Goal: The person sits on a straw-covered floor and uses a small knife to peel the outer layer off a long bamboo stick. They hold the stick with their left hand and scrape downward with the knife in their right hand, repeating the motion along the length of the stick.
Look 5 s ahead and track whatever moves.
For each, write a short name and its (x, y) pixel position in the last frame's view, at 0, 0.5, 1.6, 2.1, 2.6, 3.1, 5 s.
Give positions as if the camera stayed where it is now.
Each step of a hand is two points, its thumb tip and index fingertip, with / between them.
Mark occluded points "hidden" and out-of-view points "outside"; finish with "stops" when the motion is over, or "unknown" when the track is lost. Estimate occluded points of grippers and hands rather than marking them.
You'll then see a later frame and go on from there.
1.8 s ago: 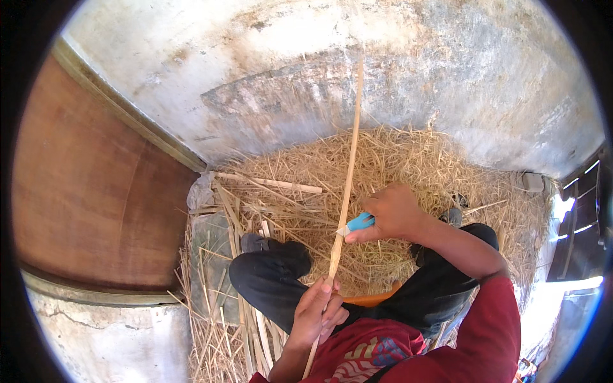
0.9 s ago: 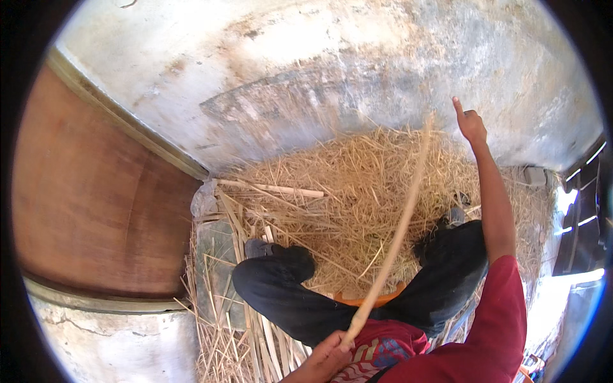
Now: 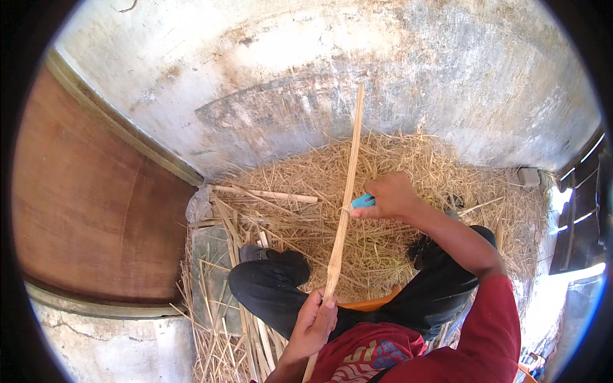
long bamboo strip: (341, 235) (389, 249) (346, 240) (408, 253) (354, 232) (343, 236) (342, 234)
blue utility knife: (362, 201) (438, 113) (371, 177) (367, 218) (360, 266) (354, 249) (360, 221)
left hand: (331, 299)/(337, 300) (348, 341)/(349, 341) (338, 316)/(342, 311) (357, 356)/(360, 355) (335, 310)/(337, 283) (331, 308)/(327, 279) (336, 308)/(325, 277)
right hand: (352, 220)/(378, 201) (425, 102)/(438, 124) (362, 184)/(390, 181) (454, 111)/(463, 129) (357, 282)/(384, 253) (347, 272)/(374, 245) (352, 247)/(375, 220)

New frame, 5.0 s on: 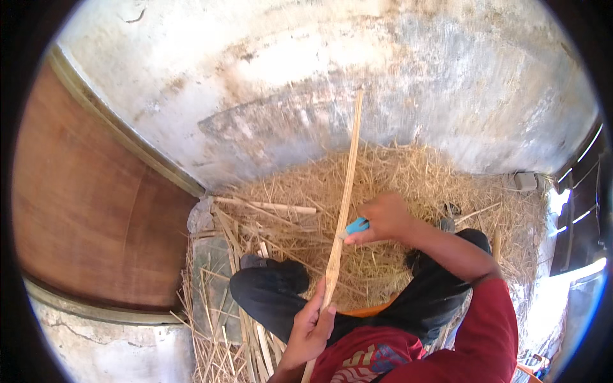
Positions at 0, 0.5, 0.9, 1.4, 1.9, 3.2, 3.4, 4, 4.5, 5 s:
long bamboo strip: (339, 237) (339, 237) (347, 240) (370, 256) (356, 255) (334, 242) (338, 242) (360, 243) (335, 251) (334, 244)
blue utility knife: (356, 226) (351, 257) (373, 177) (412, 126) (384, 163) (351, 233) (361, 196) (396, 132) (393, 163) (348, 253)
left hand: (334, 309)/(323, 279) (328, 314)/(323, 284) (338, 321)/(329, 292) (348, 343)/(341, 320) (342, 331)/(332, 301) (326, 291)/(337, 280) (329, 297)/(338, 286) (340, 325)/(344, 306) (321, 307)/(337, 298) (319, 292)/(335, 277)
right hand: (349, 250)/(372, 225) (345, 273)/(369, 247) (358, 191)/(385, 187) (401, 120)/(419, 141) (366, 170)/(379, 181) (343, 245)/(372, 227) (349, 213)/(376, 202) (382, 130)/(402, 145) (380, 167)/(401, 177) (341, 278)/(370, 251)

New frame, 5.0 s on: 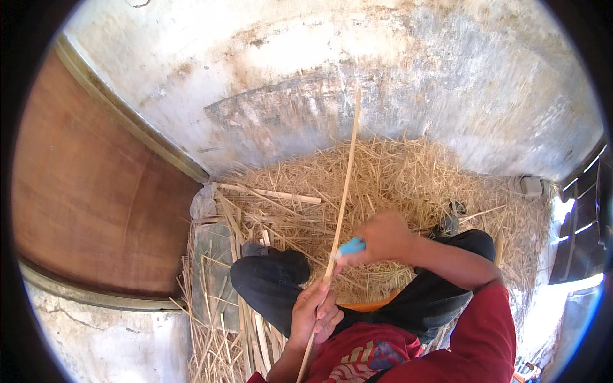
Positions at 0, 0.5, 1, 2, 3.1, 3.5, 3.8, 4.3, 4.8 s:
long bamboo strip: (337, 237) (338, 233) (368, 246) (350, 236) (345, 225) (365, 237) (388, 255) (346, 237) (344, 237)
blue utility knife: (351, 247) (353, 228) (361, 216) (374, 194) (357, 235) (404, 138) (391, 170) (362, 234) (360, 233)
left hand: (320, 285)/(337, 271) (327, 289)/(339, 272) (341, 322)/(343, 302) (338, 304)/(339, 283) (335, 283)/(335, 262) (345, 304)/(346, 283) (350, 325)/(349, 302) (339, 288)/(334, 265) (340, 289)/(333, 264)
right hand: (343, 272)/(373, 246) (349, 224)/(375, 211) (429, 117)/(441, 140) (367, 197)/(385, 193) (349, 244)/(377, 223) (382, 146)/(407, 157) (432, 117)/(445, 140) (355, 250)/(382, 229) (353, 246)/(381, 226)

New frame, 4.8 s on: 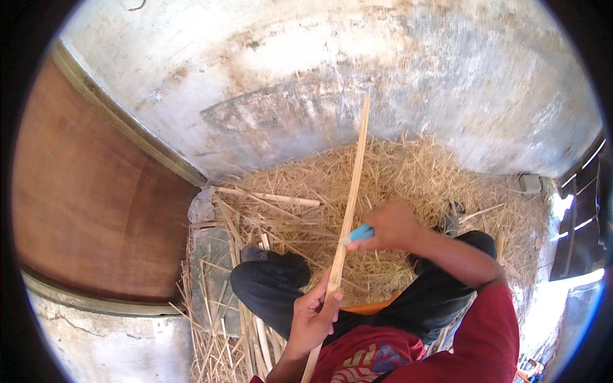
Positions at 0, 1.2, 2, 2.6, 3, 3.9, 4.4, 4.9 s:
long bamboo strip: (344, 238) (344, 238) (342, 241) (344, 237) (355, 236) (369, 239) (342, 239) (348, 242)
blue utility knife: (359, 234) (363, 216) (360, 244) (362, 215) (386, 161) (373, 185) (365, 199) (376, 173)
left hand: (341, 291)/(333, 265) (340, 305)/(333, 279) (335, 304)/(333, 285) (339, 302)/(334, 280) (348, 303)/(344, 281) (351, 308)/(354, 293) (337, 289)/(335, 270) (341, 294)/(337, 273)
right hand: (353, 246)/(381, 226) (357, 212)/(378, 204) (354, 252)/(380, 233) (353, 223)/(380, 212) (372, 172)/(394, 165) (438, 131)/(453, 152) (355, 213)/(385, 207) (358, 196)/(384, 196)

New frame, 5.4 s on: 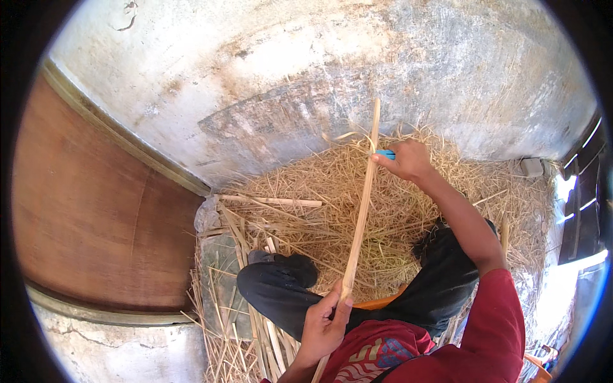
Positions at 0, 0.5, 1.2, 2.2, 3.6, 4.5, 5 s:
long bamboo strip: (357, 240) (349, 239) (349, 246) (356, 244) (350, 207) (361, 218) (386, 246)
blue utility knife: (384, 153) (409, 147) (376, 172) (385, 157) (369, 201) (384, 161) hidden
left hand: (350, 300)/(345, 279) (338, 302)/(344, 287) (342, 299)/(336, 278) (344, 311)/(340, 294) (342, 257)/(354, 257) (349, 294)/(356, 294) (352, 324)/(356, 323)
right hand: (368, 163)/(393, 166) (397, 146)/(418, 163) (349, 222)/(380, 214) (367, 169)/(395, 177) (361, 220)/(388, 202) (373, 166)/(399, 161) (445, 107)/(457, 129)

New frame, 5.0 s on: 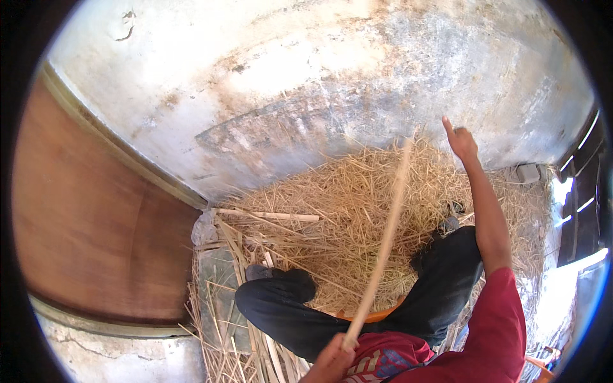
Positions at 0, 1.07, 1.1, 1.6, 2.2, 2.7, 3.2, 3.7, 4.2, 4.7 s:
long bamboo strip: (382, 260) (341, 248) (340, 248) (361, 246) (360, 268) (344, 253) (344, 251) (360, 258) (341, 262) (341, 247)
blue utility knife: hidden (357, 232) (356, 229) (388, 156) (376, 174) (363, 190) (363, 201) (388, 151) (380, 191) (362, 204)
left hand: (351, 337)/(355, 336) (342, 292)/(339, 289) (342, 292)/(339, 288) (354, 313)/(346, 305) (347, 337)/(344, 330) (340, 312)/(336, 300) (343, 306)/(334, 295) (348, 331)/(341, 317) (336, 323)/(339, 317) (341, 307)/(338, 298)
right hand: (438, 119)/(451, 141) (349, 248)/(375, 230) (349, 243)/(375, 225) (375, 164)/(398, 165) (417, 135)/(434, 157) (348, 218)/(374, 211) (350, 220)/(376, 207) (380, 152)/(403, 157) (368, 197)/(393, 198) (352, 221)/(379, 207)

